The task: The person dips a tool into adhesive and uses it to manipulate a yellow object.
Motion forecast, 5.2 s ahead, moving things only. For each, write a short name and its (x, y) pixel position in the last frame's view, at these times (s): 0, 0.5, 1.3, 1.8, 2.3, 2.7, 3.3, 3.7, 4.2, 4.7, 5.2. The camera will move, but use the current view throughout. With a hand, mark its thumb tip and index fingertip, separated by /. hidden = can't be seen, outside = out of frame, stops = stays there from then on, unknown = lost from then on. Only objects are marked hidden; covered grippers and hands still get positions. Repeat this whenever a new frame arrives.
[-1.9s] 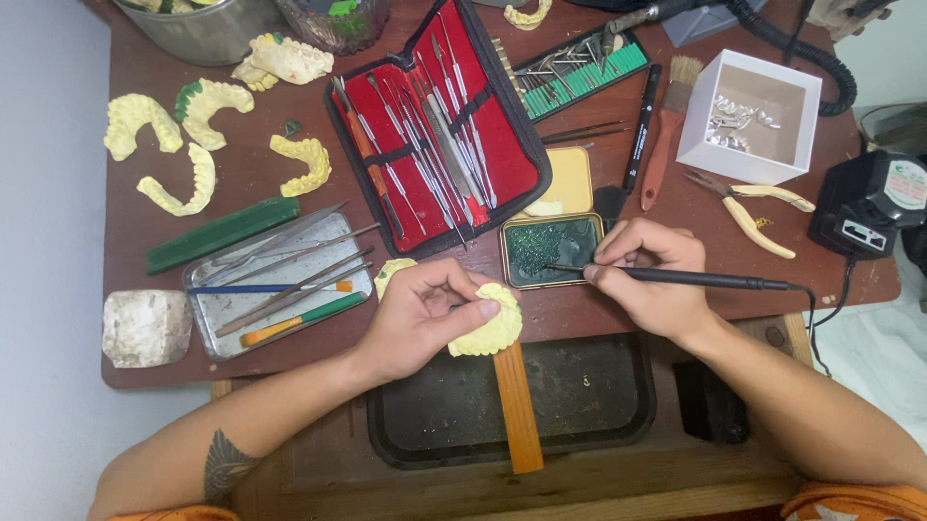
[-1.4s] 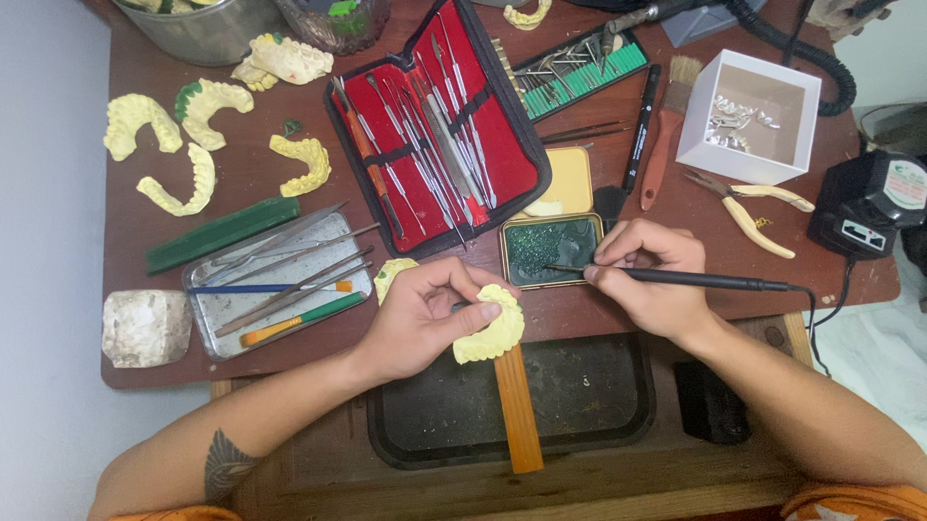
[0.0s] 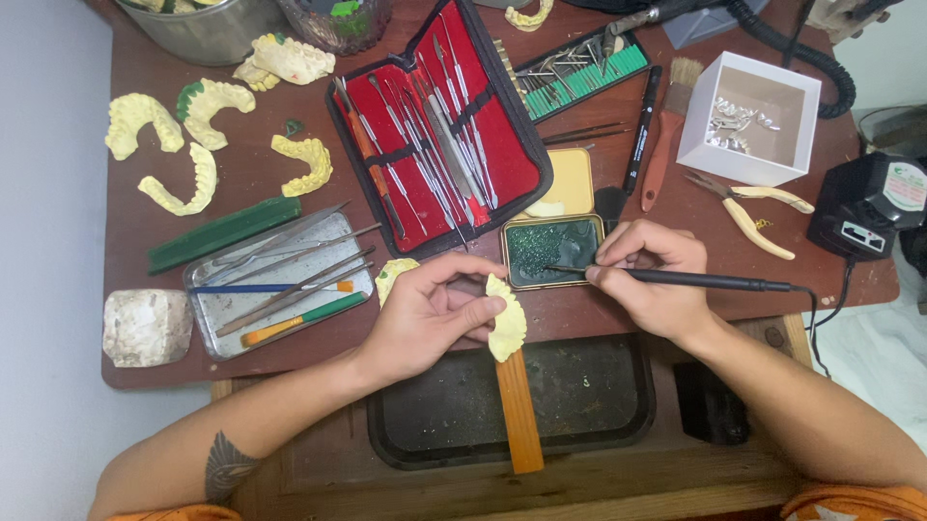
left hand: (501, 303)/(505, 270) (493, 299)/(502, 256) (503, 316)/(507, 278) (506, 319)/(510, 284) stops

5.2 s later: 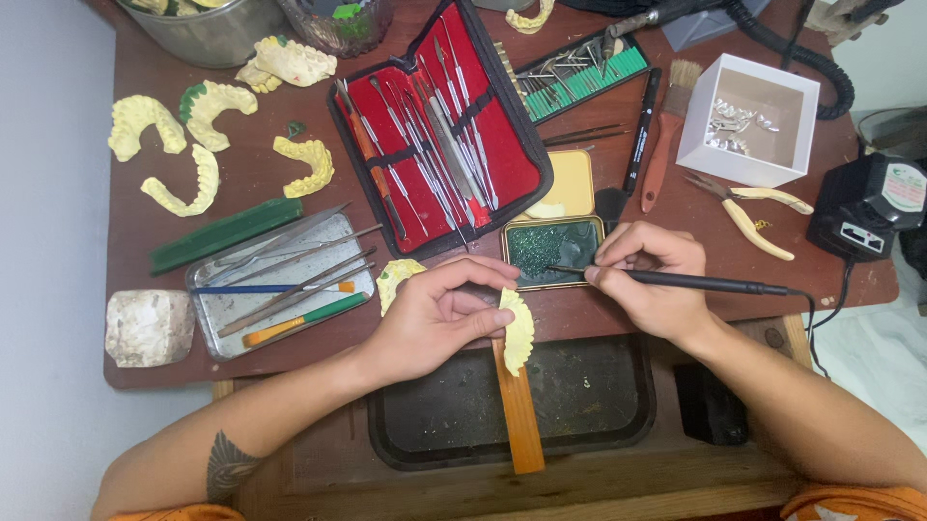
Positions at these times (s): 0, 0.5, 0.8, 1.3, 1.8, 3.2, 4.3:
black corded wax pen: (681, 281) (691, 286) (669, 302) (657, 307) stops
right hand: (587, 264)/(600, 269) (605, 262)/(621, 261) (590, 300)/(604, 285) (577, 311)/(591, 295) stops

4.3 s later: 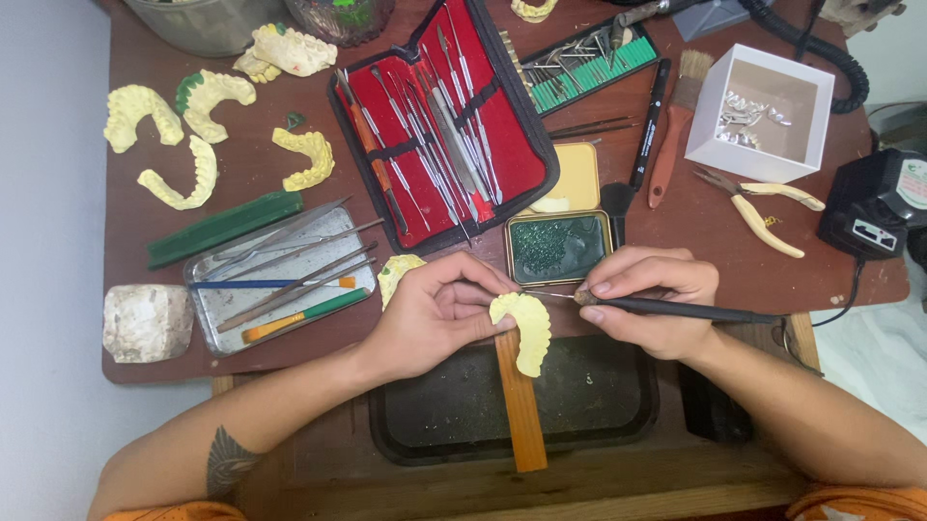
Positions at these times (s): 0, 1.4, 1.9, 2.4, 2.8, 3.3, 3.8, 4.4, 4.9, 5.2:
black corded wax pen: (660, 307) (662, 308) (662, 308) (663, 308) (680, 295) (686, 275) (677, 274) stops
right hand: (578, 310)/(592, 297) (582, 313)/(596, 297) (579, 312)/(594, 298) (581, 313)/(597, 300) (604, 295)/(619, 277) (597, 262)/(611, 254) (591, 256)/(606, 251) stops

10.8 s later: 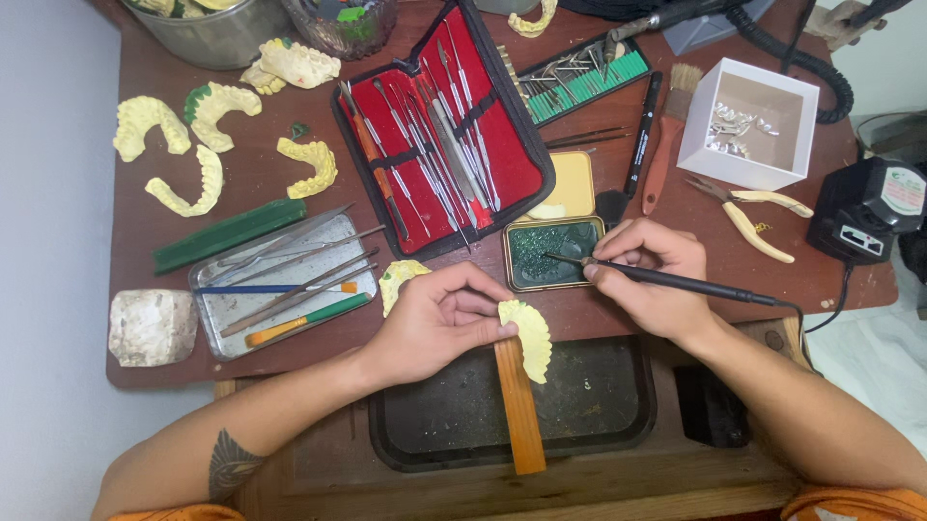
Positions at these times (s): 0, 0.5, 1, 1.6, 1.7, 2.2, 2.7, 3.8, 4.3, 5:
black corded wax pen: (666, 278) (667, 278) (669, 279) (668, 278) (668, 278) (667, 278) (667, 278) (668, 277) (683, 298) (657, 308)
right hand: (585, 263)/(597, 259) (585, 263)/(598, 259) (587, 263)/(600, 259) (587, 262)/(599, 256) (587, 261)/(599, 257) (586, 262)/(599, 258) (587, 261)/(600, 257) (586, 261)/(598, 258) (602, 276)/(619, 268) (583, 313)/(598, 296)

